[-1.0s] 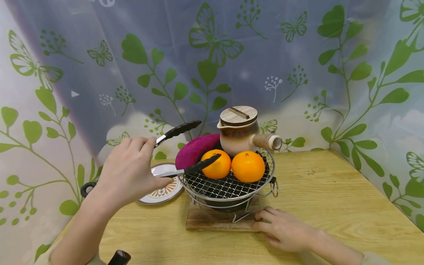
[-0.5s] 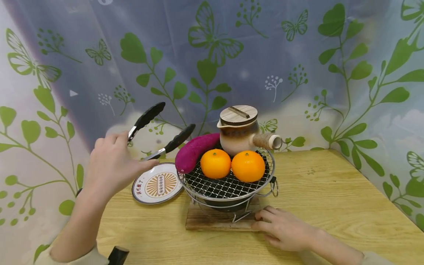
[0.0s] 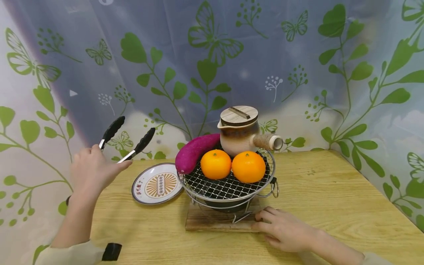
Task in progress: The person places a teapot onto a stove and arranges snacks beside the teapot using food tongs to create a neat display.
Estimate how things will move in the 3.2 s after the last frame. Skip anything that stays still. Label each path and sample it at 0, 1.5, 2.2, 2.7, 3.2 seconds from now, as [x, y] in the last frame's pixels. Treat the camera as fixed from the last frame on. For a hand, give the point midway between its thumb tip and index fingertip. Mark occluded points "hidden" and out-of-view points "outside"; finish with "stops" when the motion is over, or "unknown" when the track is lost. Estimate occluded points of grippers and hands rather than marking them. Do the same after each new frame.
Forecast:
metal food tongs with black tips: [127, 156] [114, 199] [117, 203] [118, 204] hidden
left hand: [121, 156] [111, 200] [117, 203] [117, 206] unknown

